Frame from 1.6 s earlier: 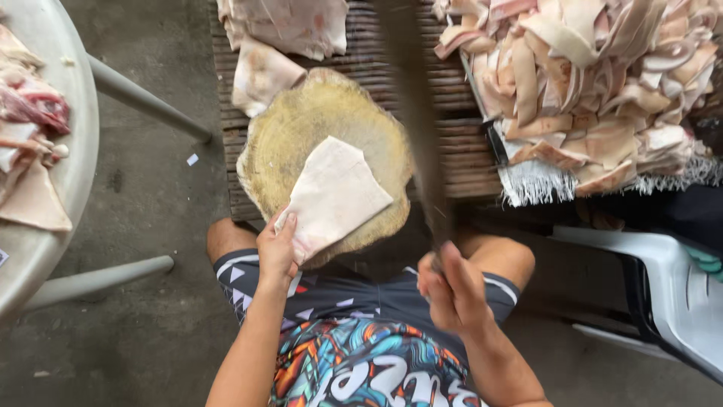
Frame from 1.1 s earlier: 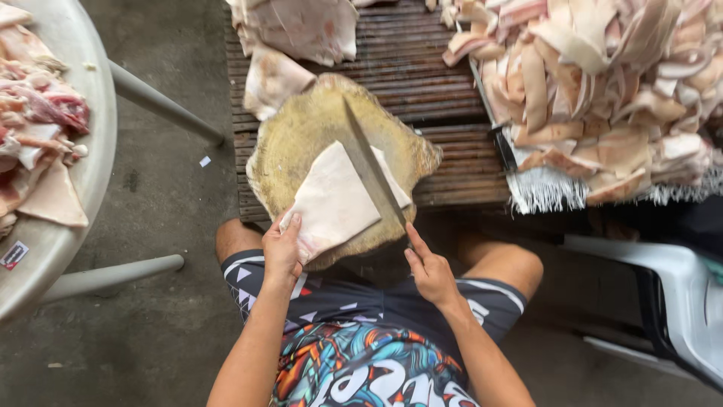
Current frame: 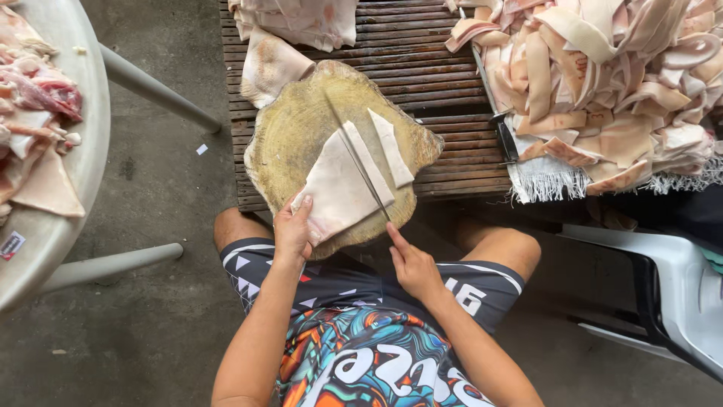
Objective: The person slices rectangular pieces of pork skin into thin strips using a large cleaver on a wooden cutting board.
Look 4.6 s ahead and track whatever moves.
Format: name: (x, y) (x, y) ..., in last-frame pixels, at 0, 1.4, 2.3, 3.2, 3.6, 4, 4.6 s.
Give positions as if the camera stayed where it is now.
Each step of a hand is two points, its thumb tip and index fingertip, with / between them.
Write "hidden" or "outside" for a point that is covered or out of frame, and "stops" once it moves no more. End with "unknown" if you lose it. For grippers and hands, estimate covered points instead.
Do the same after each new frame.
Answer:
large cleaver: (361, 167) (352, 174) (332, 161) (333, 159) (315, 170) (321, 184) (304, 184)
pale pork skin piece: (345, 183) (346, 186) (346, 181) (351, 173) (356, 169) (359, 168) (361, 163)
left hand: (311, 202)/(311, 192) (301, 206)/(303, 200) (306, 217)/(306, 204) (307, 222)/(295, 206) (312, 223)/(310, 221) (310, 226)/(310, 223) (318, 226)/(316, 223)
right hand: (392, 252)/(390, 222) (385, 252)/(383, 225) (383, 267)/(380, 232) (377, 257)/(375, 228) (370, 266)/(364, 233) (364, 264)/(358, 234) (359, 268)/(351, 239)

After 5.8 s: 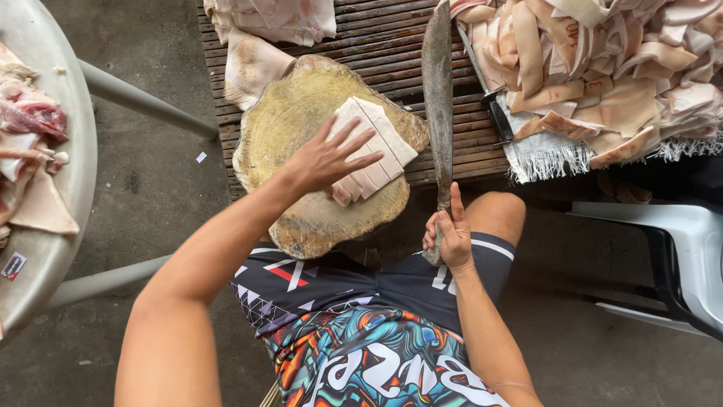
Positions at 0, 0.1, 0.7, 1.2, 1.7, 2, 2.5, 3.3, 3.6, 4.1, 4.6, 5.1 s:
large cleaver: (439, 130) (447, 132) (433, 128) (406, 140) (402, 151) (410, 148) (420, 133) (489, 49) (406, 42) (379, 38) outside outside
pale pork skin piece: (367, 153) (370, 156) (368, 152) (357, 155) (349, 162) (353, 151) (356, 104) hidden hidden hidden hidden hidden
left hand: (328, 192)/(386, 154) (328, 201)/(403, 160) (328, 206)/(403, 163) (342, 194)/(376, 147) (357, 161)/(369, 150) (362, 157)/(367, 135) (379, 103)/(369, 99) (389, 18)/(391, 16) (341, 38)/(344, 38) outside outside outside
right hand: (441, 217)/(455, 187) (444, 213)/(460, 182) (434, 210)/(447, 179) (419, 213)/(428, 183) (423, 214)/(426, 185) (429, 212)/(433, 184) (431, 208)/(441, 178) (492, 121)/(507, 96) (418, 99)/(428, 79) (385, 83)/(400, 67) (363, 57)/(374, 32) (356, 38)/(357, 8)

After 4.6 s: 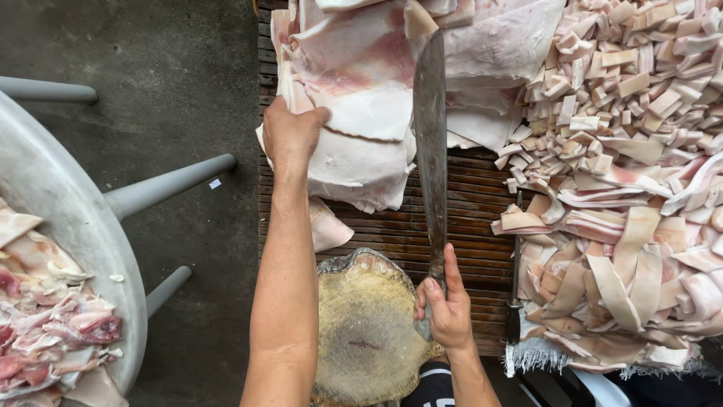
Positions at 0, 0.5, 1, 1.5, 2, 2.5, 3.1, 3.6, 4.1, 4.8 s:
large cleaver: (433, 175) (408, 136) (486, 229) (497, 292) (476, 277) (524, 336) (438, 362) (413, 352) (412, 358) (418, 348)
white rectangular pork skin piece: hidden hidden (393, 227) (400, 191) (386, 178) (465, 268) (367, 334) (348, 340) (368, 370) (364, 354)
pink-stained pork skin sheet: (350, 79) (337, 84) (415, 201) (496, 300) stops
tan folded pork skin piece: hidden hidden hidden hidden (445, 193) (509, 351) (469, 389) stops
left hand: (328, 118)/(307, 109) (314, 119)/(311, 109) (414, 260)/(415, 236) (431, 258)/(430, 213) (408, 176)/(410, 152) (461, 276)/(463, 242) (355, 352)/(351, 326) (313, 353)/(335, 333) (291, 383)/(302, 328) (335, 343)/(335, 312)
right hand: (429, 286)/(450, 248) (426, 239)/(438, 200) (477, 344)/(500, 306) (476, 387)/(497, 358) (454, 358)/(475, 332) (484, 401)/(508, 377) outside/(445, 387) (419, 397)/(427, 367) (420, 404)/(428, 373) (417, 396)/(429, 367)

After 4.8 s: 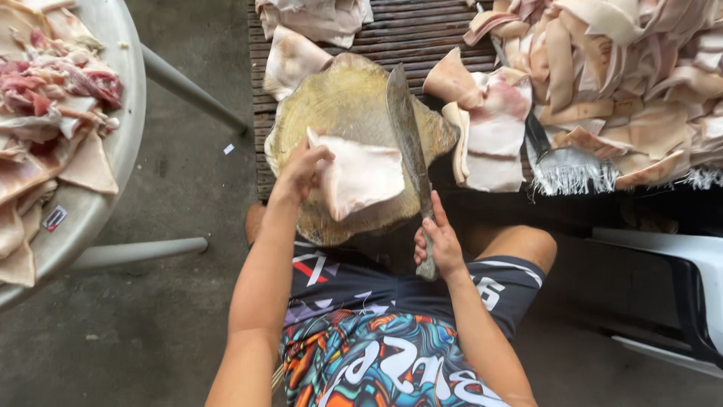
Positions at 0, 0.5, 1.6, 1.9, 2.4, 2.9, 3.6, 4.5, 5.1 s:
large cleaver: (412, 161) (371, 140) (377, 138) (364, 153) (365, 155) (380, 136) (396, 155) (359, 147) (364, 164)
white rectangular pork skin piece: (358, 175) (341, 189) (344, 183) (346, 183) (346, 183) (351, 177) (357, 171) (361, 168) (346, 171)
left hand: (328, 160)/(328, 148) (311, 178)/(313, 168) (311, 175)/(316, 169) (307, 174)/(314, 167) (308, 175)/(314, 166) (320, 167)/(324, 158) (376, 187)/(374, 191) (369, 177)/(369, 181) (334, 178)/(338, 172)
right hand: (426, 228)/(433, 199) (398, 236)/(400, 206) (403, 241)/(406, 209) (388, 238)/(389, 206) (395, 243)/(394, 213) (400, 231)/(406, 199) (411, 253)/(420, 219) (387, 235)/(391, 201) (389, 263)/(397, 226)

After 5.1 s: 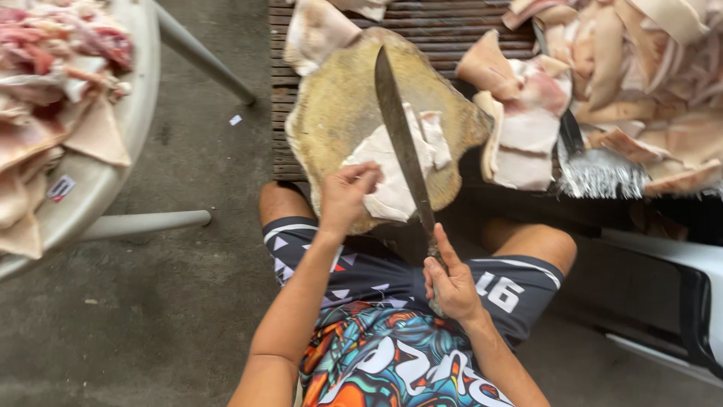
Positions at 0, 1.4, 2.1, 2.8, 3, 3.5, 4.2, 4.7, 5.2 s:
large cleaver: (408, 158) (409, 138) (397, 115) (411, 139) (414, 147) (411, 132) (388, 148) (375, 129) (437, 128)
white rectangular pork skin piece: (390, 164) (364, 169) (367, 171) (356, 164) (362, 165) (382, 174) (386, 173) (393, 158) (392, 159)
left hand: (376, 171)/(378, 164) (339, 171)/(341, 152) (336, 167)/(334, 159) (330, 159)/(328, 148) (336, 154)/(337, 147) (351, 180)/(342, 171) (345, 166)/(344, 163) (348, 157)/(348, 149) (350, 161)/(348, 155)
right hand: (427, 264)/(437, 226) (434, 234)/(438, 202) (435, 250)/(445, 218) (429, 234)/(434, 204) (434, 224)/(438, 193) (434, 232)/(437, 200) (416, 239)/(416, 209) (413, 235)/(415, 205) (450, 262)/(471, 236)

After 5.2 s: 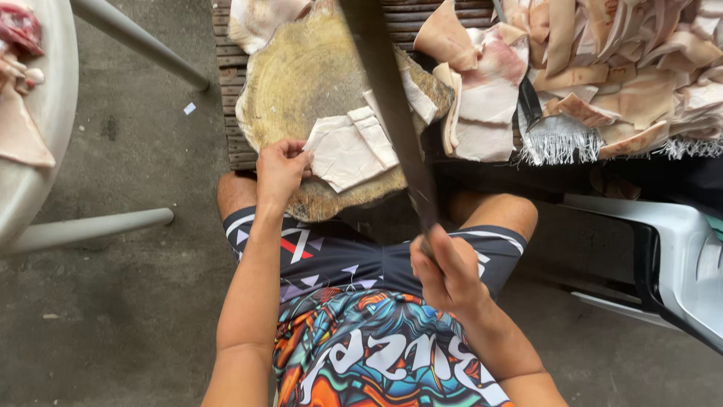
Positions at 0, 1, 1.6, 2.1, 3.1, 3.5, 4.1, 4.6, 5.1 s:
large cleaver: (393, 113) (309, 122) (354, 106) (337, 148) (431, 118) (458, 114) (428, 158) (436, 142) (692, 15)
white rectangular pork skin piece: (356, 145) (360, 133) (362, 127) (368, 134) (396, 145) (379, 151) (374, 167) (395, 137) outside
left hand: (311, 151)/(309, 144) (301, 153)/(303, 146) (301, 159)/(300, 157) (315, 161)/(304, 147) (392, 176)/(413, 140) (374, 185)/(413, 128) (348, 203)/(394, 138) (375, 147)/(381, 127) (635, 34)/(620, 10)
right hand: (418, 255)/(436, 229) (369, 232)/(366, 199) (390, 255)/(402, 241) (381, 232)/(379, 198) (453, 225)/(459, 186) (461, 219)/(473, 182) (438, 223)/(442, 190) (443, 219)/(448, 187) (605, 153)/(652, 121)

